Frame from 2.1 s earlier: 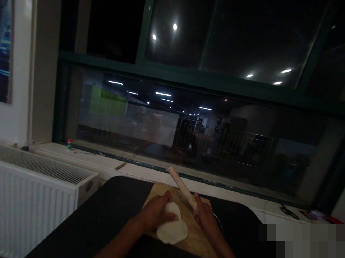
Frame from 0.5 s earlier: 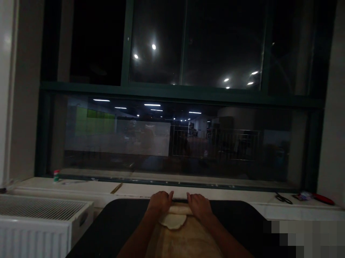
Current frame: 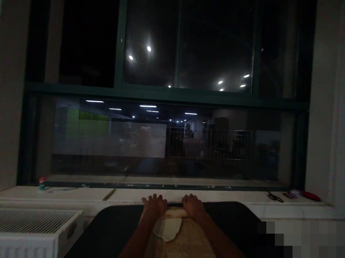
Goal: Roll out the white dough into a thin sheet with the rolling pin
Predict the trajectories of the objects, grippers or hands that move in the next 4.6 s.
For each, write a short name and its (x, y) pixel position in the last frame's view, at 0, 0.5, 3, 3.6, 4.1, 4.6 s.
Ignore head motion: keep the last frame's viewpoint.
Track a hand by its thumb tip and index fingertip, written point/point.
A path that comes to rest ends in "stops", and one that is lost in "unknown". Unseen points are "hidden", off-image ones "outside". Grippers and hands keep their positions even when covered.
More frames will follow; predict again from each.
wooden rolling pin: (175, 213) (178, 220) (174, 213) (176, 222) (177, 241) (177, 244)
right hand: (185, 201)/(184, 203) (189, 208)/(187, 210) (183, 201)/(183, 202) (186, 213)/(186, 216) (188, 240)/(186, 232) (188, 247)/(185, 241)

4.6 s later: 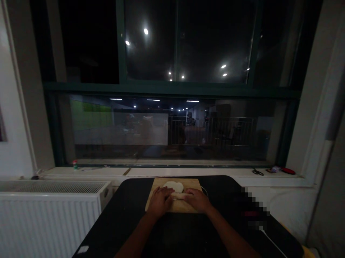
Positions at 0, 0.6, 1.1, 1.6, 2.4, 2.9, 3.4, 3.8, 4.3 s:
wooden rolling pin: (178, 196) (174, 184) (173, 181) (174, 180) (173, 190) (175, 191) (175, 184) (175, 180) (174, 178)
left hand: (172, 196)/(174, 191) (172, 181)/(173, 178) (173, 172)/(171, 177) (173, 171)/(171, 175) (169, 185)/(171, 183) (167, 192)/(169, 187) (169, 184)/(169, 179) (169, 177)/(168, 174) (169, 172)/(168, 169)
right hand: (185, 196)/(184, 195) (176, 181)/(176, 182) (176, 173)/(176, 176) (176, 171)/(176, 174) (175, 183)/(174, 180) (185, 184)/(184, 185) unknown

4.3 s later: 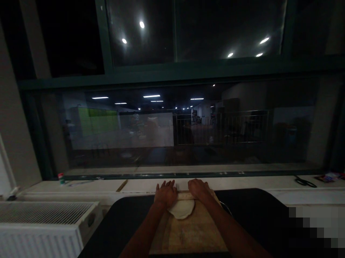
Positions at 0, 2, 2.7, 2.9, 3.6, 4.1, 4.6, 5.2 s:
wooden rolling pin: (184, 196) (183, 192) (184, 198) (184, 202) (182, 227) (190, 219) (188, 197) (190, 200)
left hand: (175, 188)/(174, 181) (177, 180)/(176, 183) (176, 191)/(175, 183) (175, 194)/(176, 186) (173, 210)/(178, 201) (177, 203)/(180, 202) (179, 188)/(178, 181) (180, 191)/(178, 183)
right hand: (192, 184)/(190, 187) (190, 176)/(190, 181) (191, 188)/(192, 190) (192, 192)/(193, 194) (195, 250)/(181, 224) (208, 221)/(200, 210) (197, 184)/(196, 182) (198, 192)/(194, 189)

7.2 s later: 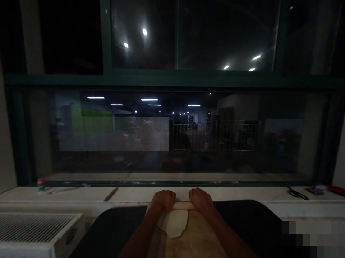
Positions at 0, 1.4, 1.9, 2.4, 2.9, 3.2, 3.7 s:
wooden rolling pin: (182, 206) (194, 199) (191, 200) (185, 214) (177, 230) (184, 205) (175, 207)
flat white dough: (174, 222) (179, 228) (175, 227) (171, 224) stops
right hand: (192, 191)/(192, 196) (200, 204)/(200, 219) (199, 208)/(201, 223) unknown

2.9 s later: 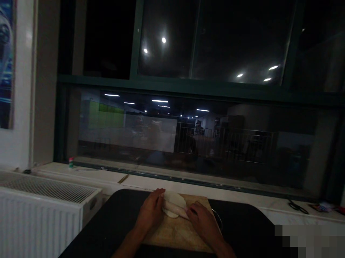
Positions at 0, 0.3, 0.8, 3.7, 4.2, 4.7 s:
wooden rolling pin: (178, 211) (185, 193) (178, 193) (169, 215) hidden hidden
left hand: (163, 196)/(165, 190) (155, 189)/(155, 181) (151, 188)/(153, 184) (167, 194)/(170, 188) (163, 199)/(166, 195) (175, 214)/(172, 196)
right hand: (187, 209)/(187, 215) (190, 205)/(189, 200) (186, 214)/(180, 199) (180, 225)/(175, 205) unknown

